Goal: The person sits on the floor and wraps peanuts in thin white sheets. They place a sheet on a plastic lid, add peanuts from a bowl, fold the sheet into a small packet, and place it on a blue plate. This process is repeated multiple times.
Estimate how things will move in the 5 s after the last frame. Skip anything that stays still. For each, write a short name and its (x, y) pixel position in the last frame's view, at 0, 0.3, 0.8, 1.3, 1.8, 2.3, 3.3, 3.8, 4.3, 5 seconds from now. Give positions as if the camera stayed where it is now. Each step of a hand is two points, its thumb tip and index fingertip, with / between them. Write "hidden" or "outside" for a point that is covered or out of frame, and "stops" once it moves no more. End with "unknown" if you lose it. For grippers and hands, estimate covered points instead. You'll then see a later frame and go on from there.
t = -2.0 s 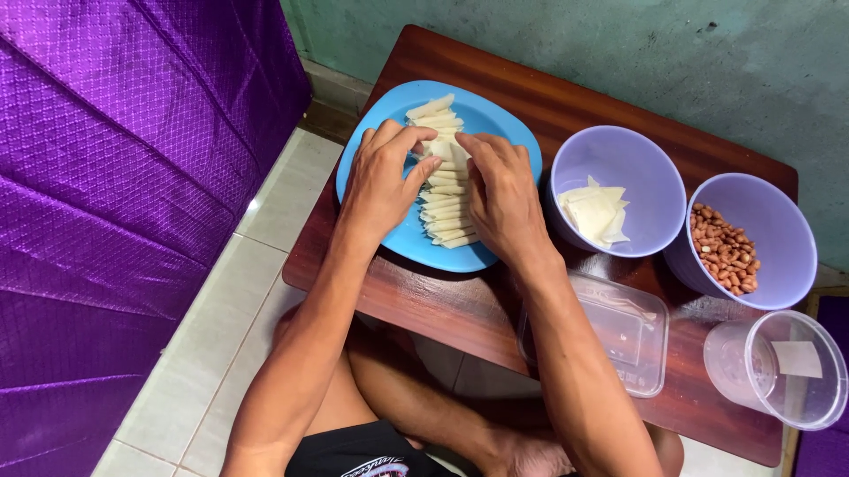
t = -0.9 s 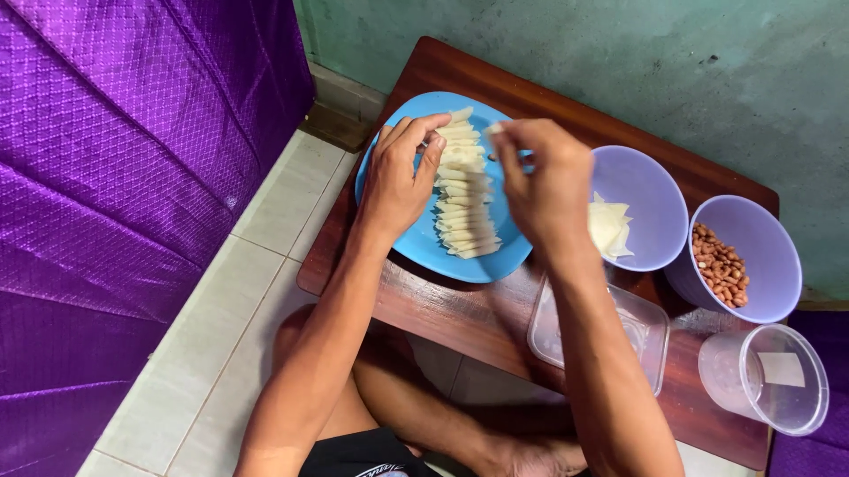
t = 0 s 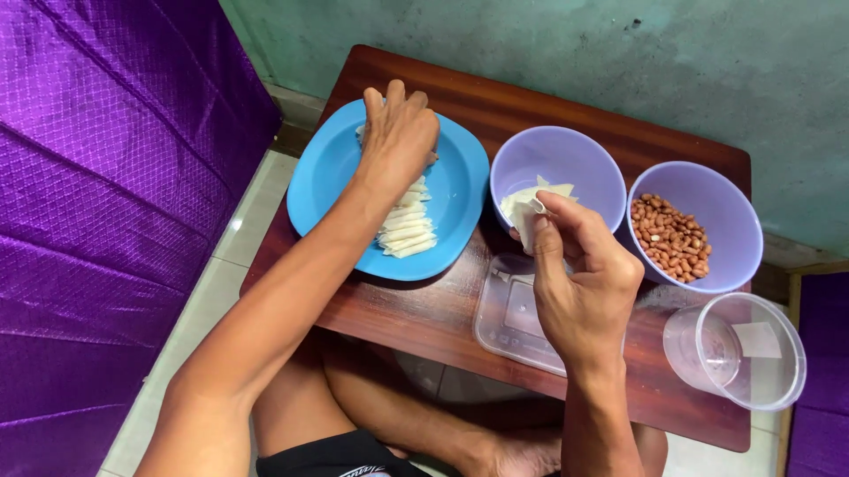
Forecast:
thin white wrapper sheet: (528, 220) (585, 274) (584, 322) (591, 336) (596, 328) (600, 341) (590, 333) stops
small brown peanut: (443, 161) (454, 172) (551, 317) (558, 327) (559, 336) hidden hidden hidden hidden hidden
left hand: (426, 154)/(421, 143) (449, 174)/(440, 171) (548, 330)/(542, 316) (556, 338)/(548, 326) (561, 348)/(552, 336) (601, 366)/(595, 356) (573, 352)/(573, 349) stops
right hand: (541, 227)/(542, 198) (595, 281)/(604, 253) (625, 341)/(622, 325) (594, 345)/(603, 327) (582, 344)/(580, 327) (636, 362)/(637, 353) (593, 352)/(591, 351) (587, 360)/(587, 348) (598, 352)/(594, 344) (591, 356)/(586, 349)

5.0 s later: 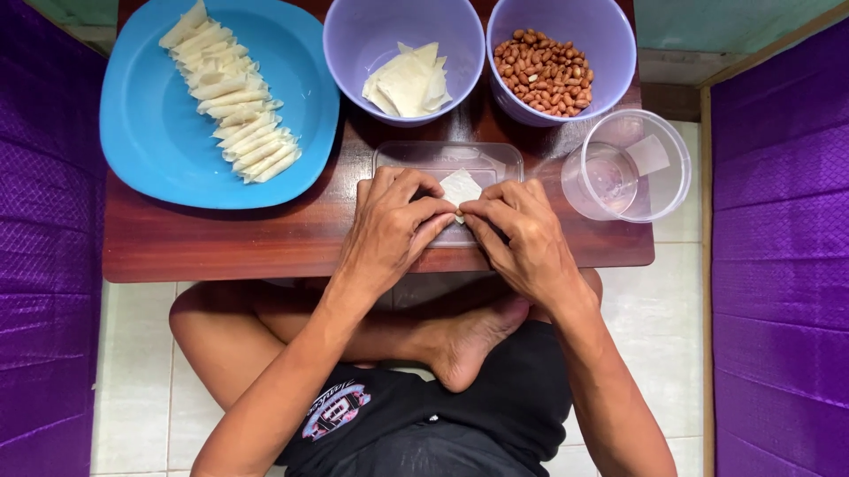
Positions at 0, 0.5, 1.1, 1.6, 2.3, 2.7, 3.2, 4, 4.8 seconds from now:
thin white wrapper sheet: (459, 192) (460, 192) (462, 195) (462, 197) (460, 194) (460, 197) (461, 195) (473, 188) (477, 201)
left hand: (452, 217)/(451, 216) (456, 222)/(453, 213) (457, 219)/(455, 215) (454, 222)/(455, 210) (455, 218)/(451, 214) (456, 218)/(450, 214) (454, 216)/(450, 209) (473, 213)/(464, 193) (486, 220)/(464, 202)
right hand: (469, 215)/(462, 210) (468, 214)/(464, 210) (467, 219)/(462, 218) (466, 215)/(466, 212) (465, 210)/(464, 211) (464, 212)/(464, 210) (466, 207)/(467, 205) (481, 203)/(475, 198) (488, 213)/(460, 222)

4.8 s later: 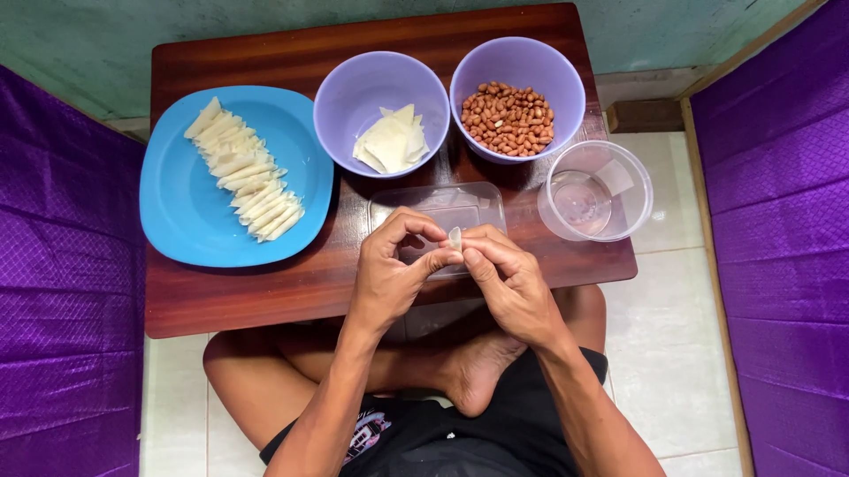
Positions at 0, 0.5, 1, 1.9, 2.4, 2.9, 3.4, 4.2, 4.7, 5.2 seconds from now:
thin white wrapper sheet: (455, 240) (449, 251) (432, 255) (319, 251) (194, 187) (178, 162) (202, 171) (198, 169) (191, 171) hidden
left hand: (465, 256)/(445, 241) (467, 268)/(458, 245) (455, 267)/(435, 252) (271, 293)/(257, 252) (191, 175)/(187, 165) (203, 180)/(200, 180) (197, 190)/(206, 184) (193, 177)/(197, 175) (177, 174)/(186, 172) (179, 197)/(185, 183)
right hand: (465, 250)/(442, 260) (462, 245)/(439, 284) (461, 263)/(446, 246) (333, 260)/(327, 260) (207, 195)/(217, 190) (195, 169)/(203, 170) (209, 162)/(218, 161) (204, 161)/(222, 165) (203, 158)/(219, 163) (216, 164)/(200, 158)

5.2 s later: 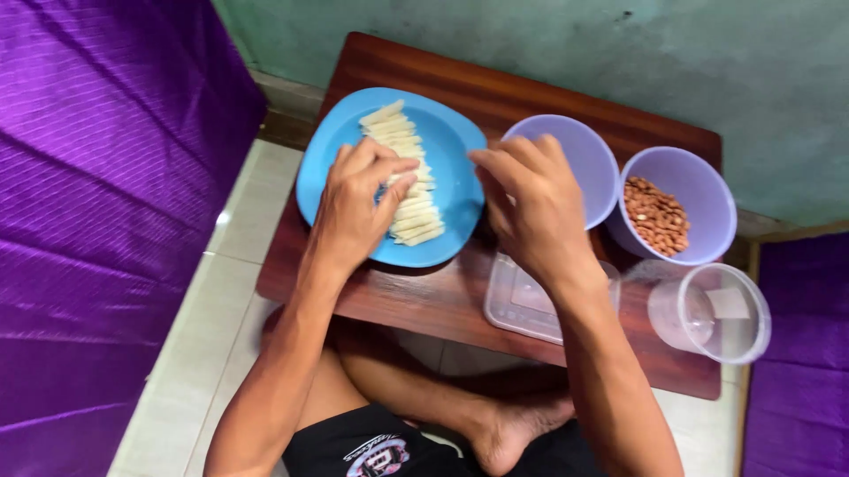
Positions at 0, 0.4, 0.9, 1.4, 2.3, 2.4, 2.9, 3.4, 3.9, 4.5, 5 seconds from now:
thin white wrapper sheet: hidden hidden (581, 198) (579, 215) (615, 250) (617, 281) (605, 290) (596, 299) (583, 304) (605, 318) (605, 318)
left hand: (414, 177)/(420, 167) (542, 229)/(547, 212) (569, 229)/(572, 223) (585, 211)/(573, 210) (592, 268)/(591, 260) (595, 295)/(590, 287) (592, 304)/(603, 262) (588, 315)/(599, 274) (582, 293)/(581, 290) (591, 236)/(572, 253) (584, 229)/(567, 211)
right hand: (480, 168)/(470, 158) (588, 265)/(579, 242) (592, 268)/(588, 261) (600, 265)/(595, 256) (650, 276)/(627, 244) (631, 286)/(632, 249) (611, 300)/(630, 268) (605, 311)/(625, 276) (587, 311)/(608, 273) (628, 293)/(618, 273) (667, 266)/(679, 239)

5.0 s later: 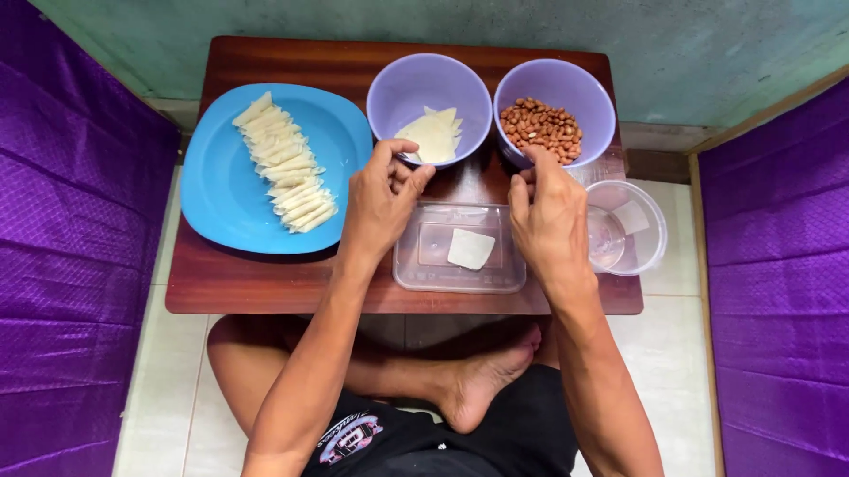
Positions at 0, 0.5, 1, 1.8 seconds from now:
left hand: (430, 166)/(415, 153) (364, 207)/(361, 187) (437, 250)/(438, 235) (439, 247)/(440, 237)
right hand: (516, 178)/(519, 150) (473, 245)/(464, 239) (480, 242)/(472, 235) (487, 243)/(482, 238)

